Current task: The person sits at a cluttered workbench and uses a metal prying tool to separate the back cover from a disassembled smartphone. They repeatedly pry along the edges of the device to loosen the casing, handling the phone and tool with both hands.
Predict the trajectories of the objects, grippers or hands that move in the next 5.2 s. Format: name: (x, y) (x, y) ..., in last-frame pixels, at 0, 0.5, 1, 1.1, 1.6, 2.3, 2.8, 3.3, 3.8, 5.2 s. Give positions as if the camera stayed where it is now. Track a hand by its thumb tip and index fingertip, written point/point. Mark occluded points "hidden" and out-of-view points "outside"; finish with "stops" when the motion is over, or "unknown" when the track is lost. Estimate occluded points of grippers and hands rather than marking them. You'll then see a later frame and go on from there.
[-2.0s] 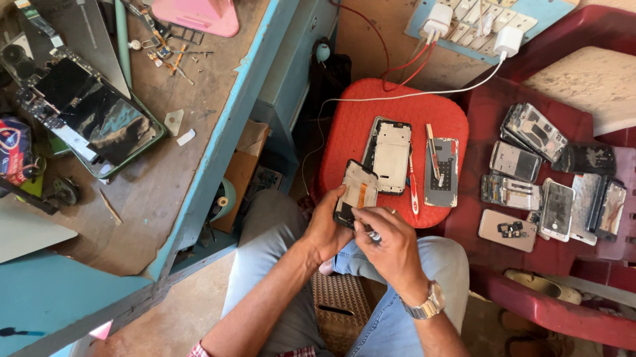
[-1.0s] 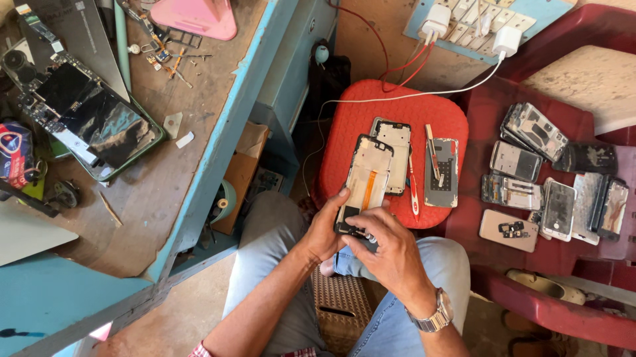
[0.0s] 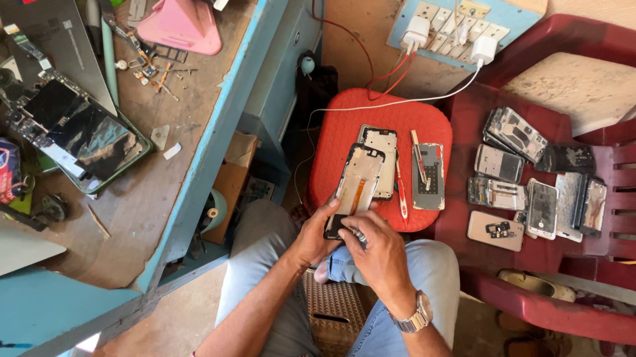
phone chassis with orange ribbon cable: (356, 188) (349, 187) (348, 186) (348, 186) (350, 189) (344, 187) (348, 188) (344, 186) (346, 189) (334, 179)
small gray screwdriver: (360, 236) (368, 229) (365, 233) (365, 233) (356, 238) (348, 256) (351, 261) (354, 255) (353, 249) (402, 171)
small black speaker module: (337, 223) (338, 222) (334, 222) (335, 221) hidden hidden hidden hidden hidden (324, 215)
left hand: (335, 200)/(359, 196) (335, 204)/(353, 183) (329, 200)/(356, 189) (328, 198)/(354, 188) (324, 200)/(353, 192) (318, 196)/(350, 187) (324, 200)/(357, 192) (320, 197)/(352, 187) (323, 199)/(354, 190) (314, 183)/(343, 172)
right hand: (342, 232)/(348, 219) (341, 229)/(348, 213) (343, 227)/(345, 221) (342, 227)/(348, 217) (337, 227)/(343, 224) (335, 247)/(340, 239) (338, 246)/(340, 236) (337, 244)/(347, 230) (337, 239)/(343, 227) (417, 166)/(425, 162)

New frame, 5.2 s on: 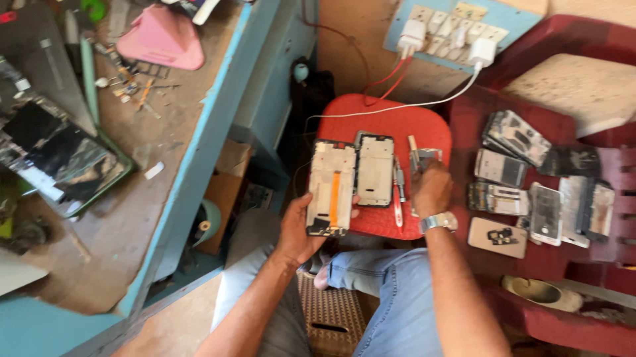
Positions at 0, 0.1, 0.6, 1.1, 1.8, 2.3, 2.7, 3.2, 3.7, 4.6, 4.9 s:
phone chassis with orange ribbon cable: (331, 188) (331, 188) (337, 191) (338, 194) (340, 193) (340, 194) (339, 195) (333, 199) (374, 284) (370, 314) (368, 314)
metal tweezers (prying tool): (414, 156) (416, 156) (415, 227) (369, 259) (372, 249) (368, 246) (385, 250) (436, 297) (484, 322) outside outside
small black speaker module: (321, 225) (321, 222) (329, 223) (331, 226) (333, 228) (332, 226) (333, 223) (331, 234) (423, 300) (395, 315) (394, 314)
left hand: (310, 193)/(340, 180) (310, 191)/(342, 180) (316, 192)/(350, 183) (316, 195)/(350, 187) (319, 196)/(353, 189) (319, 195)/(353, 191) (317, 195)/(349, 190) (324, 214)/(348, 191) (322, 272)/(334, 236) (359, 302)/(366, 288) (358, 302)/(365, 287)
right hand: (417, 171)/(425, 167) (416, 171)/(424, 167) (396, 231)/(395, 228) (355, 259)/(349, 246) (361, 249)/(354, 238) (358, 248)/(349, 238) (374, 253)/(363, 246) (433, 279)/(420, 260) (436, 289)/(438, 267) outside/(441, 341) outside/(434, 345)

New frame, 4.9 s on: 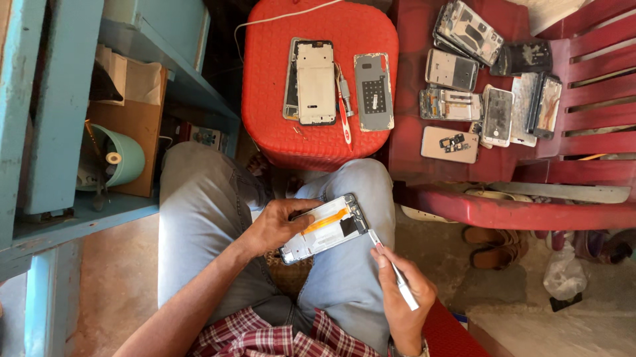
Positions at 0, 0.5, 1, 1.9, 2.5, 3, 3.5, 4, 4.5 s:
metal tweezers (prying tool): (395, 271) (388, 273) (397, 262) (394, 264) (402, 249) (401, 268) (398, 272) (386, 279) (399, 262)
right hand: (382, 259)/(385, 247) (376, 260)/(382, 246) (384, 252)/(382, 242) (379, 252)/(379, 238) (396, 242)/(387, 233) (384, 257)/(385, 246) (382, 257)/(385, 247) (372, 259)/(376, 249) (380, 250)/(381, 241)

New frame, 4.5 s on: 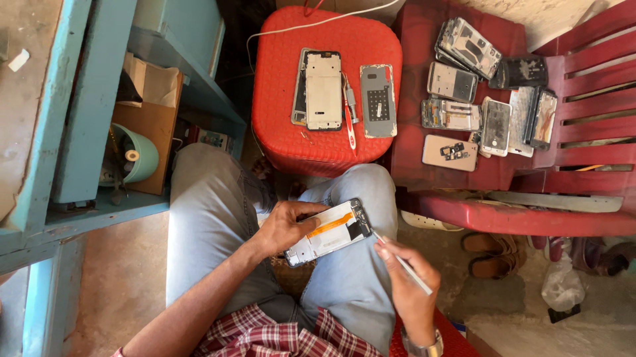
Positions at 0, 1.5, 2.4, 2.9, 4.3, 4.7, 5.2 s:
phone chassis with orange ribbon cable: (328, 232) (330, 234) (292, 197) (300, 200) (333, 257) stops
metal tweezers (prying tool): (403, 264) (373, 251) (386, 71) (392, 127) (390, 232) (380, 236) (371, 239)
small black speaker module: (355, 230) (351, 236) (354, 70) stops
left hand: (314, 221)/(325, 209) (316, 224)/(327, 210) (276, 187)/(285, 175) (287, 189)/(295, 178) (344, 231)/(346, 222) (345, 231)/(343, 211) (344, 231)/(343, 209)
right hand: (385, 252)/(386, 243) (365, 245)/(370, 238) (365, 79)/(365, 76) (371, 138)/(372, 142) (370, 232)/(368, 223) (366, 233)/(368, 221) (363, 237)/(365, 222)

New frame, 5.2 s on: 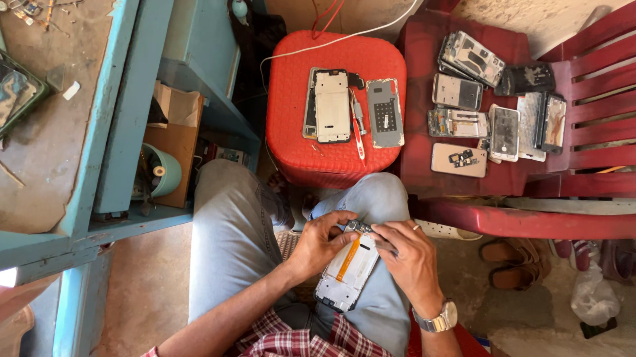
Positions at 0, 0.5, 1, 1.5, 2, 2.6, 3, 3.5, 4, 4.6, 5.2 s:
phone chassis with orange ribbon cable: (348, 266) (345, 269) (337, 277) (329, 282) (328, 285) (326, 285) (325, 285) (323, 285) (321, 286) (322, 294) (324, 299)
metal tweezers (prying tool): (384, 243) (373, 252) (368, 256) (354, 267) (355, 264) (349, 271) (355, 264) (379, 261) (376, 263) (384, 274) (365, 277)
left hand: (357, 237)/(355, 215) (355, 239)/(358, 224) (344, 250)/(347, 234) (337, 255)/(340, 238) (334, 257)/(338, 238) (333, 258)/(335, 236) (329, 257)/(329, 237) (327, 256)/(328, 236) (325, 257)/(325, 240) (322, 274)/(321, 251) (319, 285)/(318, 259)
right hand: (376, 241)/(377, 226) (370, 242)/(373, 230) (366, 258)/(362, 239) (354, 260)/(355, 244) (354, 264)/(353, 243) (349, 260)/(352, 244) (350, 259)/(354, 245) (354, 266)/(346, 253) (353, 267)/(344, 253) (360, 273)/(361, 264) (348, 277)/(349, 266)

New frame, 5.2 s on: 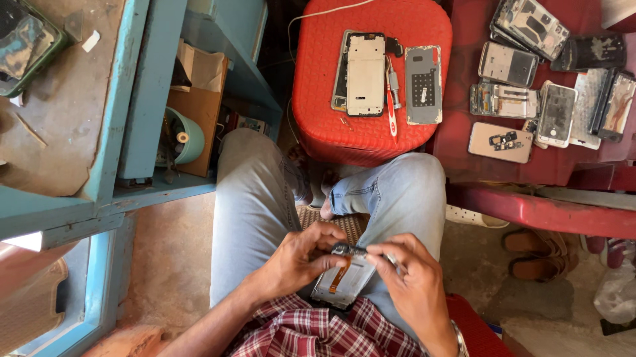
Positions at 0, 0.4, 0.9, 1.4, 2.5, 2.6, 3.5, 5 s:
phone chassis with orange ribbon cable: (344, 277) (344, 267) (345, 266) (345, 267) (343, 267) (343, 267) (342, 269) (353, 259)
metal tweezers (prying tool): (389, 259) (385, 236) (386, 234) (383, 234) (380, 236) (378, 234) (370, 244) (364, 264)
left hand: (340, 263)/(340, 236) (346, 244)/(345, 235) (338, 245)/(348, 235) (339, 245)/(349, 234) (347, 244)/(344, 225) (349, 244)/(343, 219) (349, 247)/(347, 218) (354, 229)/(350, 198)
right hand: (371, 258)/(373, 246) (372, 237)/(373, 229) (371, 235)/(374, 227) (371, 235)/(374, 229) (363, 242)/(371, 231) (360, 241)/(367, 232) (360, 239)/(368, 233) (361, 264)/(367, 254)

